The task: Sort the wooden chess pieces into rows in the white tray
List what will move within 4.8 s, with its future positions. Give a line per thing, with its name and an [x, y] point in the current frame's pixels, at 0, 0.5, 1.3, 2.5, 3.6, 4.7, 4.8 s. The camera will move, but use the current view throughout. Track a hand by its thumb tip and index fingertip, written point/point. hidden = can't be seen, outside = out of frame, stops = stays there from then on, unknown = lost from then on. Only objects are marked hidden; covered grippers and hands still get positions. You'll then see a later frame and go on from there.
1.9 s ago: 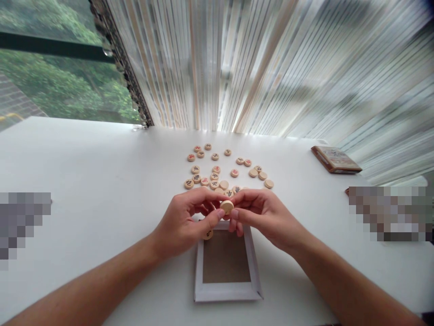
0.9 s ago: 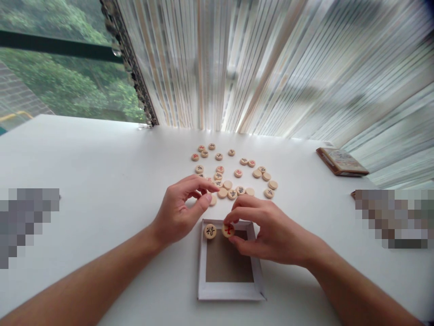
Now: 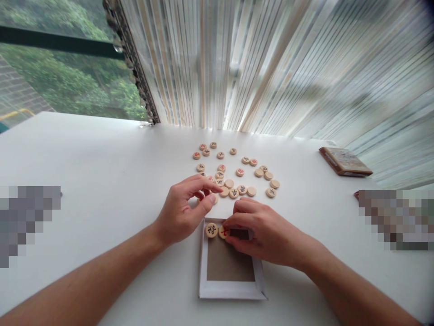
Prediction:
round wooden chess piece with red character: [203, 147] [203, 147] [203, 147] hidden [238, 200] [241, 196] [242, 195]
left hand: [214, 195]/[223, 194] [214, 195]/[222, 194] [186, 159]/[186, 152] unknown
right hand: [228, 234]/[224, 235] [228, 233]/[222, 233] [242, 201]/[241, 204] [250, 186]/[247, 192] [238, 199]/[242, 202] [244, 190]/[238, 197] [245, 190]/[236, 192]

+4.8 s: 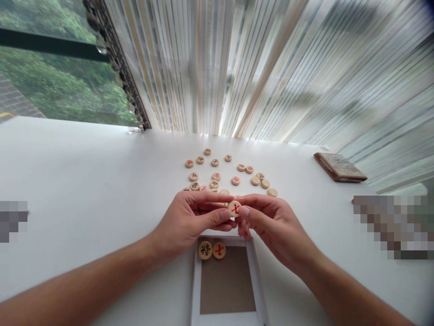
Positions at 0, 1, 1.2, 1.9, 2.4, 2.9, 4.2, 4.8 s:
round wooden chess piece with red character: [235, 209] [235, 218] [236, 218] [240, 221] [240, 222] [242, 221] [235, 211] [234, 212]
left hand: [237, 214]/[237, 198] [241, 231]/[244, 219] [241, 229]/[241, 213] [243, 233]/[251, 215] [244, 238]/[253, 219] [242, 231]/[250, 213] [237, 218]/[233, 200] [238, 221]/[234, 200]
right hand: [236, 206]/[228, 207] [228, 223]/[236, 227] [237, 211]/[232, 222] [228, 236]/[237, 226] [228, 234]/[239, 229] [229, 234]/[239, 226] [235, 225]/[237, 205] [234, 224]/[235, 209]

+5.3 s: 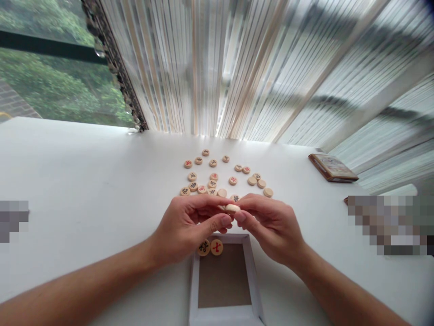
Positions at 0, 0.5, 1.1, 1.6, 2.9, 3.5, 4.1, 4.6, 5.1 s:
round wooden chess piece with red character: [233, 209] [232, 217] [233, 223] [235, 223] [234, 218] [231, 218] [228, 228] [219, 246] [218, 246]
left hand: [234, 222]/[238, 206] [234, 229]/[240, 208] [239, 235]/[241, 218] [236, 233]/[239, 218] [238, 233]/[238, 212] [224, 218]/[234, 219] [202, 200]/[218, 198] stops
right hand: [232, 214]/[229, 219] [231, 214]/[235, 230] [229, 219]/[240, 238] [224, 235]/[239, 239] [233, 221]/[238, 234] [227, 225]/[226, 218] [229, 237]/[229, 229] [224, 253]/[221, 246] [221, 255]/[220, 247]

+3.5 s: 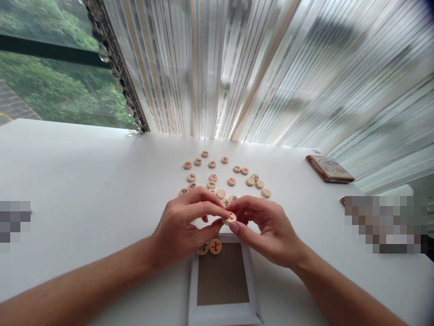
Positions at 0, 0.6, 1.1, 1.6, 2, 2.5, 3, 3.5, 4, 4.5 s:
round wooden chess piece with red character: [230, 218] [227, 228] [218, 245] stops
left hand: [223, 218]/[232, 219] [201, 200]/[217, 198] [201, 200]/[214, 199] [200, 201]/[215, 200] [201, 200]/[215, 200] [201, 200]/[214, 200] [201, 200]/[214, 200] [188, 176]/[195, 171] [168, 161]/[175, 155] [178, 170]/[188, 169]
right hand: [226, 224]/[225, 218] [227, 236]/[228, 229] [223, 252]/[220, 246] [220, 254]/[219, 247] [219, 254]/[217, 247] [220, 255]/[218, 247] [220, 253]/[219, 245] [246, 196]/[250, 211] [265, 174]/[261, 181] [271, 171]/[266, 176]

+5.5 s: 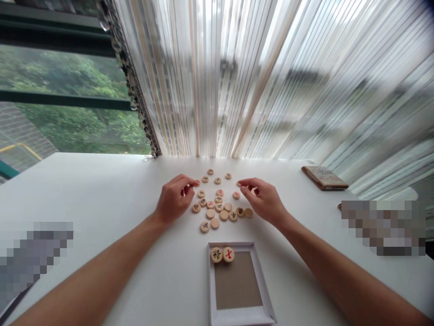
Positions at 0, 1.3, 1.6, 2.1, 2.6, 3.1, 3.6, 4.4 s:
round wooden chess piece with black character: [218, 180] [222, 193] [225, 196] [226, 198] [227, 201] [226, 198] [226, 197] [228, 204]
left hand: [189, 187]/[198, 187] [222, 199]/[222, 195] [225, 198]/[226, 198] [226, 201]/[226, 198] [228, 202]/[227, 198] [229, 200]/[227, 192] [230, 205]/[228, 192] [231, 213]/[232, 204]
right hand: [242, 186]/[237, 185] [222, 195]/[221, 193] [226, 195]/[226, 198] [226, 200]/[225, 196] [225, 202]/[225, 196] [228, 198]/[225, 196] [227, 200]/[222, 194] [223, 207]/[225, 209]

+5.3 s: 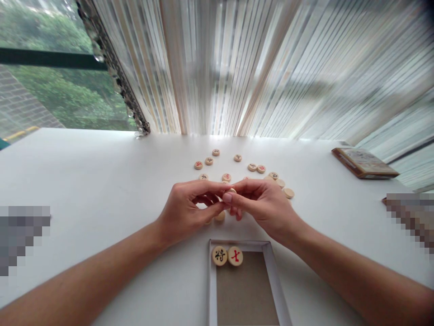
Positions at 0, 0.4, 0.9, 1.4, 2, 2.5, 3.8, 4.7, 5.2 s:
left hand: [230, 204]/[236, 191] [231, 205]/[233, 191] [232, 204]/[228, 187] [228, 195]/[225, 181] [227, 195]/[227, 182] [228, 197]/[228, 187] [232, 204]/[230, 186] [225, 204]/[233, 194] [227, 203]/[231, 190]
right hand: [219, 203]/[220, 198] [222, 200]/[217, 198] [223, 196]/[213, 191] [224, 198]/[226, 179] [228, 196]/[224, 184] [224, 193]/[222, 190] [226, 194]/[223, 196] [219, 207]/[226, 203] [222, 202]/[221, 200]

